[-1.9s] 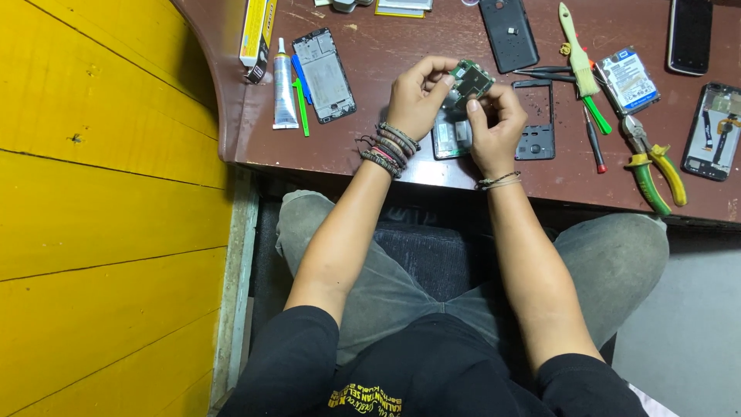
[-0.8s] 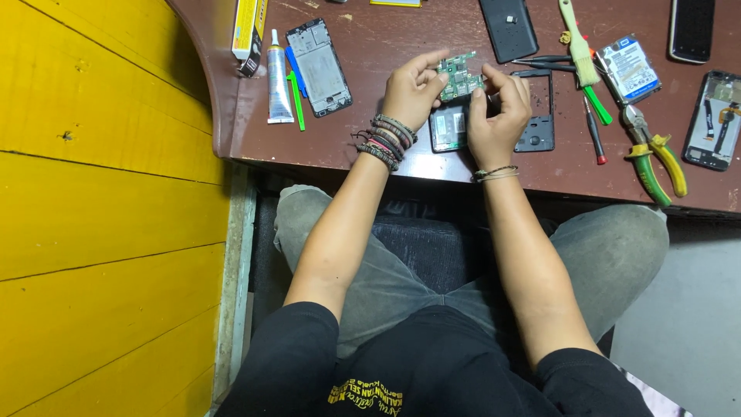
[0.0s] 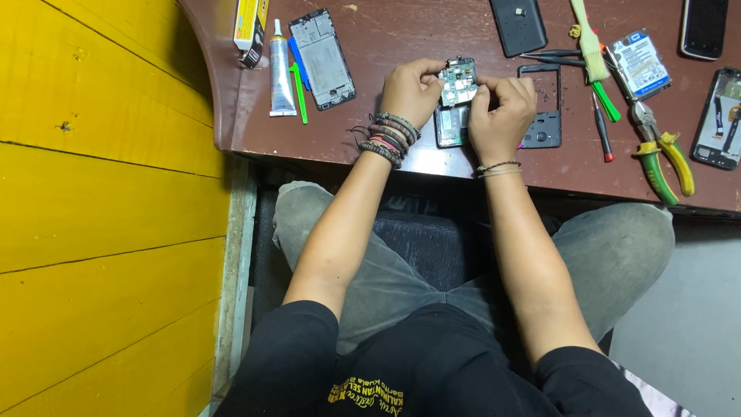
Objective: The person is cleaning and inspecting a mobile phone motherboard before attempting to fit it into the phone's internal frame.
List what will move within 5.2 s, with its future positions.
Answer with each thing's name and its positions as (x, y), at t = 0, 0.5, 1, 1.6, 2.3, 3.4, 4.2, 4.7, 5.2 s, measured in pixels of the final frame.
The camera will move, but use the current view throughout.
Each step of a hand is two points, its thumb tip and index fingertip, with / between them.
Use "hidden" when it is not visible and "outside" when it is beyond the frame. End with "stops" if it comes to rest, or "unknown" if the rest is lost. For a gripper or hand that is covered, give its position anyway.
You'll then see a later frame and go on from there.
left hand: (439, 80)/(446, 65) (436, 74)/(442, 63) (433, 74)/(444, 58) (443, 90)/(442, 56) (436, 93)/(445, 65) (440, 86)/(454, 85) (448, 68)/(456, 59) (450, 62)/(453, 52) (437, 60)/(439, 48)
right hand: (486, 88)/(476, 84) (482, 89)/(473, 84) (476, 92)/(473, 79) (485, 92)/(476, 75) (486, 91)/(475, 80) (479, 90)/(473, 77) (483, 88)/(477, 82) (490, 85)/(496, 62) (489, 82)/(484, 71)

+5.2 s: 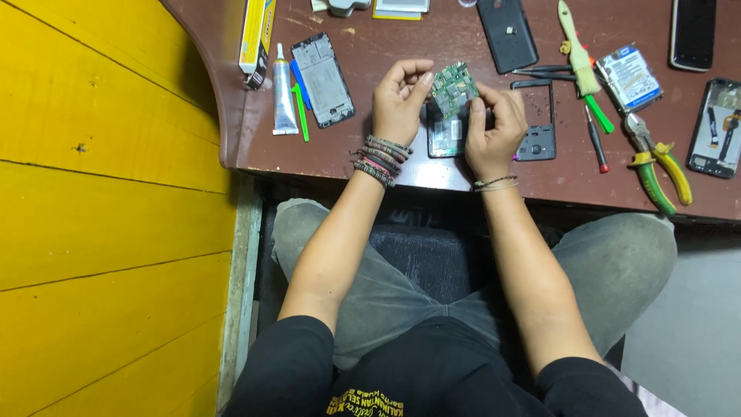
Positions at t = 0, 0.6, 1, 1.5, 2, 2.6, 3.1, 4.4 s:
green phone motherboard: (453, 88) (464, 69) (462, 43) (477, 47) (498, 47) (497, 54) (498, 55) (486, 88)
left hand: (430, 77)/(431, 65) (437, 56)/(441, 59) (444, 64)/(436, 23) (451, 65)/(449, 48) (473, 78)/(470, 46) (462, 73)/(471, 48) (470, 85)/(471, 50) (457, 81)/(466, 80)
right hand: (479, 96)/(474, 86) (490, 87)/(487, 78) (493, 73)/(489, 73) (501, 74)/(498, 67) (514, 66)/(534, 20) (519, 66)/(526, 27) (518, 68)/(526, 27) (515, 82)/(506, 61)

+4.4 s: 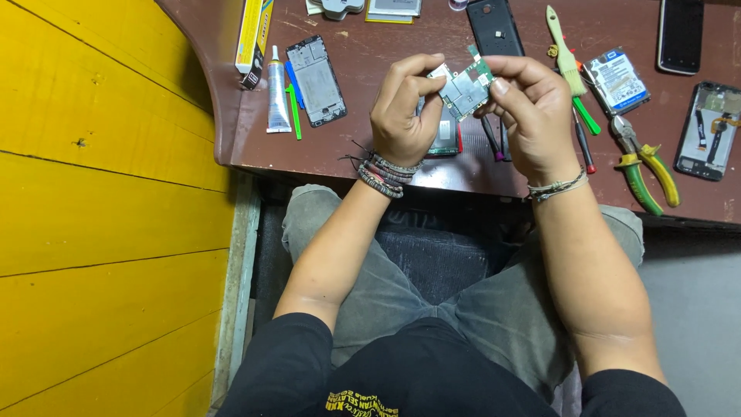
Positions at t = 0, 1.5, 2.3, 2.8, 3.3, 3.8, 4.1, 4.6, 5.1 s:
green phone motherboard: (463, 88) (487, 71) (485, 76) (487, 76) (487, 76) (489, 75) (490, 75) (481, 83) (483, 79)
left hand: (435, 81)/(442, 79) (450, 93)/(457, 84) (449, 94)/(455, 90) (451, 91)/(457, 93) (444, 85)/(455, 83) (450, 90)/(456, 78) (450, 90)/(457, 78) (447, 88)/(464, 84) (446, 87)/(464, 87)
right hand: (490, 82)/(483, 63) (512, 70)/(504, 59) (506, 82)/(502, 71) (509, 85)/(501, 79) (505, 86)/(498, 79) (508, 85)/(498, 78) (509, 85)/(499, 77) (508, 86)/(500, 86) (514, 83)/(506, 83)

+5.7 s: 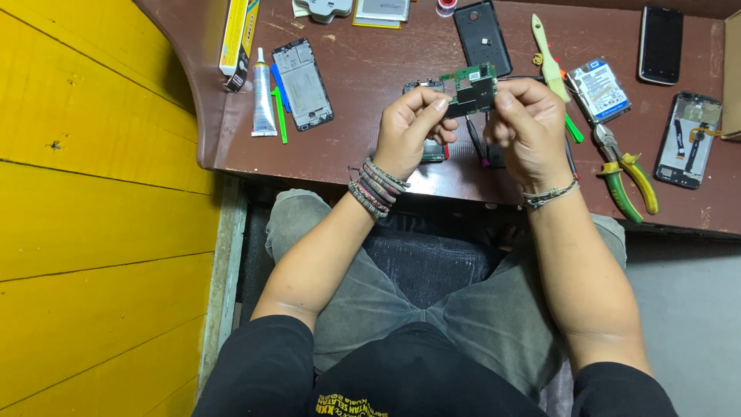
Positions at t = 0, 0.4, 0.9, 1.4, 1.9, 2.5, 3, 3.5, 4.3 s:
green phone motherboard: (470, 90) (476, 107) (458, 96) (458, 86) (463, 85) (462, 85) (463, 84) (468, 75) (466, 76)
left hand: (444, 102)/(452, 99) (452, 107)/(453, 88) (436, 97)/(439, 72) (432, 91)/(434, 69) (429, 88)/(438, 70) (429, 88)/(439, 71) (431, 87)/(440, 71) (439, 91)/(443, 79) (440, 96)/(442, 75)
right hand: (502, 95)/(494, 90) (508, 95)/(496, 79) (488, 97)/(479, 89) (486, 98)/(477, 101) (492, 94)/(484, 100) (491, 94)/(481, 100) (491, 93)/(480, 103) (489, 93)/(490, 87) (483, 97)/(488, 82)

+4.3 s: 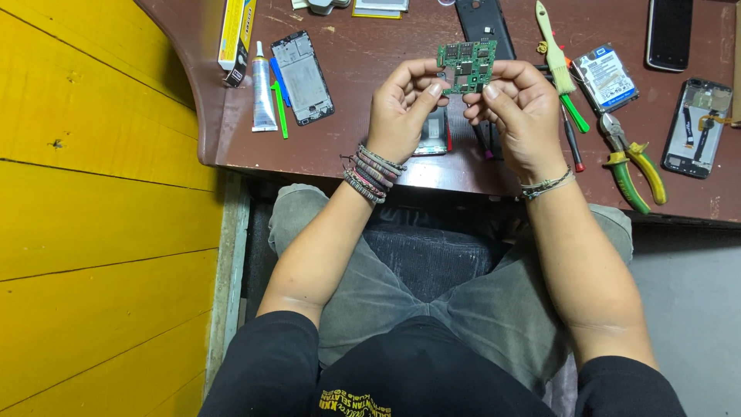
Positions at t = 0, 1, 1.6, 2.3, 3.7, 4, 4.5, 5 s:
green phone motherboard: (467, 66) (466, 66) (459, 76) (448, 91) (439, 87) (441, 85) (440, 93) (433, 83)
left hand: (440, 87)/(441, 65) (424, 77)/(434, 60) (419, 73)/(431, 62) (426, 95)/(430, 86) (407, 84)/(411, 93) (407, 94)/(412, 95) (417, 90)/(423, 90) (409, 90)/(413, 77)
right hand: (484, 87)/(489, 71) (484, 87)/(490, 72) (475, 93)/(478, 85) (472, 90)/(464, 67) (451, 106)/(451, 84) (451, 104)/(452, 87) (459, 101)/(457, 114) (456, 84)/(448, 94)

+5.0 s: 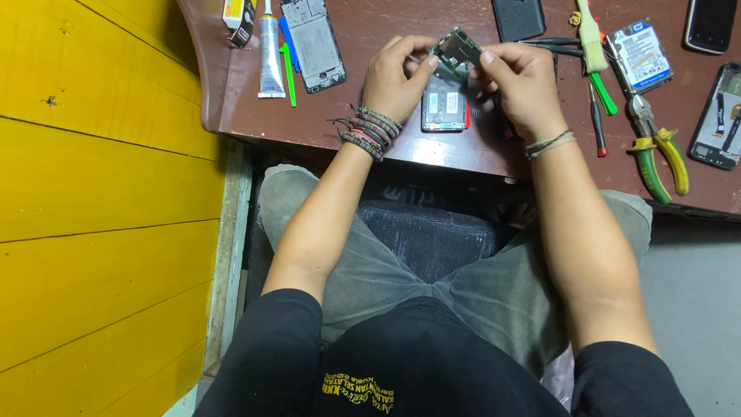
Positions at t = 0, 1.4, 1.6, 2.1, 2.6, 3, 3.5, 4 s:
green phone motherboard: (457, 52) (447, 60) (446, 60) (480, 40) (477, 49) (472, 48) (419, 48) (420, 54)
grey phone internal frame with white labels: (445, 93) (445, 93) (443, 89) (449, 75) (458, 73) (454, 75) (454, 81) (451, 82)
left hand: (431, 58)/(436, 44) (434, 73)/(429, 61) (466, 105)/(424, 36) (453, 104)/(438, 31) (448, 108)/(455, 40) (468, 86)/(450, 41) (418, 50)/(427, 49) (420, 59)/(422, 57)
right hand: (482, 54)/(472, 65) (461, 74)/(462, 67) (461, 75)/(461, 68) (488, 61)/(496, 52) (482, 70)/(489, 57) (478, 72)/(484, 60) (465, 104)/(468, 61) (473, 105)/(471, 76)

